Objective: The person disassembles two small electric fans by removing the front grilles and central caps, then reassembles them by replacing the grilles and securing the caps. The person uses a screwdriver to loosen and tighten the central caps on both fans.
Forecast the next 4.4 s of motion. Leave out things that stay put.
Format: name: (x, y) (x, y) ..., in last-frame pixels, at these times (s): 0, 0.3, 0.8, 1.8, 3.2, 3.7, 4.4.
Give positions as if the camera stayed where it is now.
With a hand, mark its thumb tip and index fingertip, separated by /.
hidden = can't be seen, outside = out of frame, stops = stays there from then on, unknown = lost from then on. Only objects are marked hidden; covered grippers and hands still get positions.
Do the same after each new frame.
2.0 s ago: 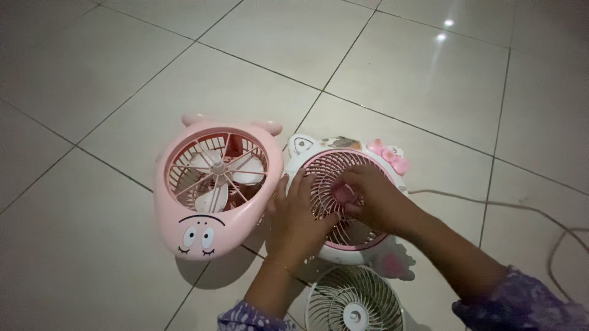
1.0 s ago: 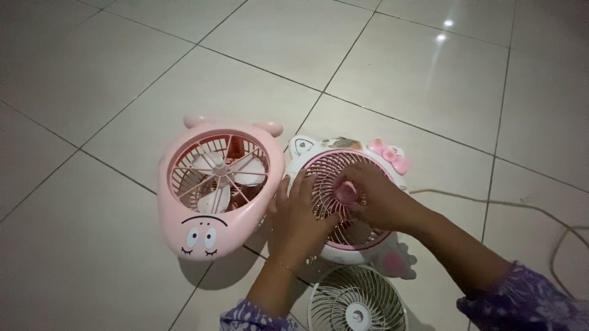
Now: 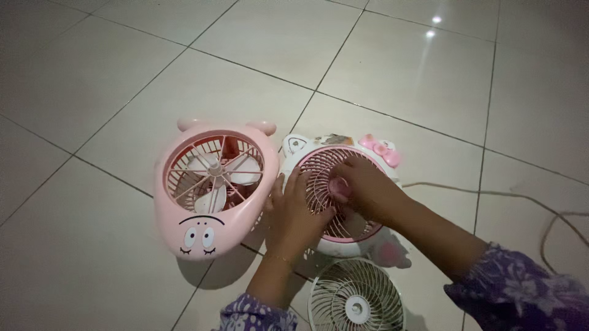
small pink center cap: (340, 188) (337, 191) (390, 187) (403, 198) (406, 195) (433, 220) (420, 225)
left hand: (332, 212)/(307, 172) (334, 213)/(306, 173) (329, 206)/(300, 172) (298, 181)/(292, 170) (380, 186)/(384, 171) (429, 208)/(417, 194) (401, 224)/(388, 203)
right hand: (336, 195)/(331, 176) (335, 204)/(330, 187) (395, 174)/(390, 180) (390, 179)/(377, 184) (401, 180)/(391, 174) (434, 220)/(425, 210) (423, 224)/(421, 215)

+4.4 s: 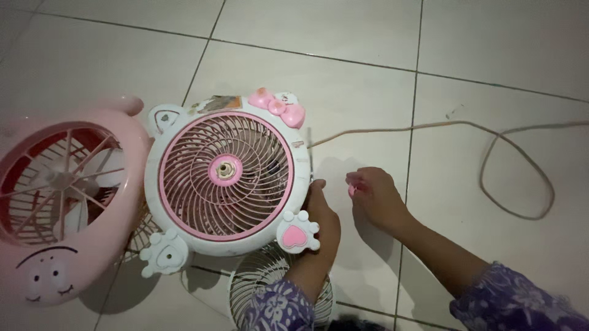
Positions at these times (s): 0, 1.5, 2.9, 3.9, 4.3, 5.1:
small pink center cap: (352, 189) (303, 235) stops
yellow-handled screwdriver: hidden (330, 117) (243, 124) (216, 138) (253, 138) (235, 141)
left hand: (330, 195)/(314, 174) (233, 195)/(219, 165) (230, 181)/(231, 172) (236, 179)/(233, 172) (242, 182)/(241, 179) (235, 179)/(241, 175)
right hand: (354, 189)/(351, 179) (288, 146)/(284, 146) (232, 154)/(233, 150) (218, 144)/(243, 124) (251, 133)/(260, 113) (278, 149)/(250, 122)

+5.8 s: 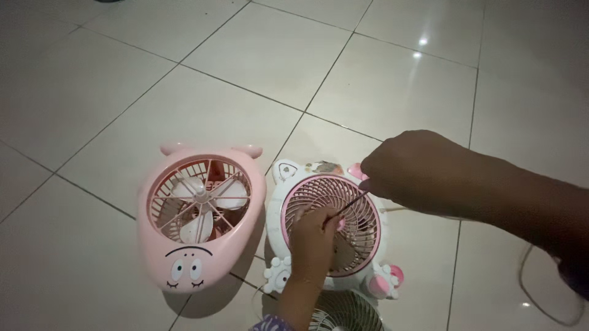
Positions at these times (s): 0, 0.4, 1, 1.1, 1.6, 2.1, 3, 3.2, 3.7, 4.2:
left hand: (337, 216)/(336, 214) (333, 216)/(333, 211) (329, 222)/(341, 212) (332, 222)/(342, 217) (333, 227)/(342, 206) (332, 221)/(331, 216) (336, 224)/(329, 205) (339, 218)/(335, 204) (341, 223)/(316, 191) (341, 228)/(315, 190)
right hand: (371, 199)/(394, 187) (384, 193)/(369, 182) (354, 187)/(396, 184) (351, 193)/(379, 182) (393, 198)/(373, 182) (362, 189)/(390, 180) (373, 202)/(379, 194) (377, 203)/(379, 194) (362, 183)/(377, 183) (373, 191)/(390, 175)

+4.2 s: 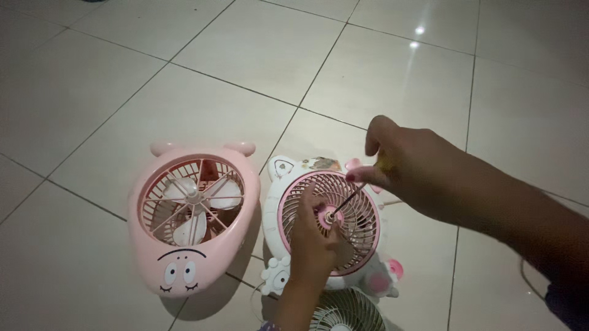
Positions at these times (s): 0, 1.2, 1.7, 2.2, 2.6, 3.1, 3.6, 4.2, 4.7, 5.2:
yellow-handled screwdriver: (365, 183) hidden (412, 235) (397, 220) (348, 201) (382, 239) (409, 239) (442, 269) (437, 271) (427, 275)
small metal spring fastener: (329, 218) (332, 218) (333, 217) (330, 216) (333, 209) (338, 201) (371, 198) hidden hidden hidden
left hand: (339, 223)/(311, 184) (343, 234)/(314, 177) (343, 235)/(312, 179) (339, 234)/(313, 184) (328, 226)/(312, 187) (322, 209)/(325, 193) (363, 204)/(366, 185) (416, 217)/(414, 208) (411, 223)/(408, 216) (398, 211)/(396, 192)
right hand: (369, 184)/(387, 167) (335, 222)/(339, 214) (334, 228)/(332, 212) (339, 225)/(336, 212) (340, 215)/(336, 203) (344, 202)/(337, 207) (376, 198)/(366, 201) (420, 229)/(414, 234) (422, 225)/(422, 234) (413, 208)/(407, 204)

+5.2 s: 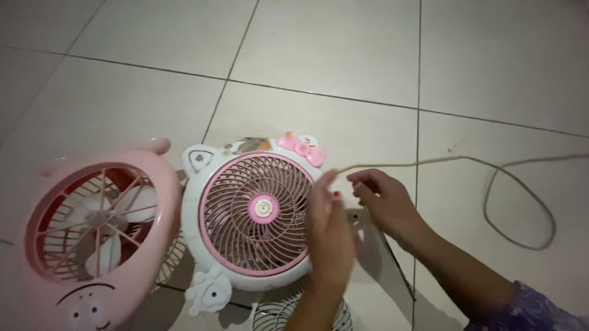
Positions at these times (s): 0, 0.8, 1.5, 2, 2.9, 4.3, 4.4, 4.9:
round pink fan grille: (261, 212) (256, 216) (253, 213) (258, 213) (282, 204) (400, 211) stops
left hand: (337, 197)/(334, 175) (230, 234)/(202, 207) (236, 235)/(201, 209) (229, 229)/(208, 212) (229, 203)/(206, 179) (376, 203)/(367, 178) (377, 203)/(367, 175) (363, 175)/(351, 148)
right hand: (358, 187)/(353, 182) (299, 201)/(310, 183) (307, 182)/(302, 186) (299, 182)/(298, 183) (327, 179)/(332, 174) (441, 195)/(437, 191) (442, 194)/(442, 185) (407, 168)/(404, 159)

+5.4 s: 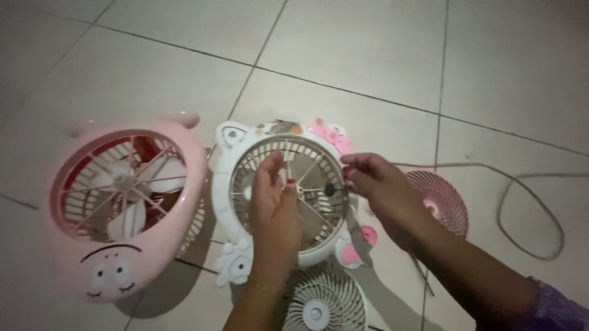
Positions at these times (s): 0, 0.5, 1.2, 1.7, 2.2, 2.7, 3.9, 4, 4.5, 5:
white cat-shaped fan with pink bow: (286, 196) (286, 196) (286, 196) (286, 196) (285, 194) (286, 168) (292, 148) (289, 144) (284, 136) (284, 136)
left hand: (293, 181)/(281, 148) (261, 206)/(260, 180) (273, 217)/(270, 192) (260, 211)/(252, 184) (244, 213)/(206, 186) (237, 197)/(204, 172) (252, 177)/(219, 161) (251, 181)/(225, 164) (231, 173)/(198, 153) (199, 209)/(190, 181)
right hand: (350, 172)/(342, 165) (292, 190)/(296, 187) (290, 197)/(294, 187) (295, 186)/(292, 175) (325, 193)/(345, 168) (339, 173)/(353, 142) (337, 169)/(354, 151) (334, 166)/(357, 152) (319, 149)/(320, 147) (265, 163)/(264, 159)

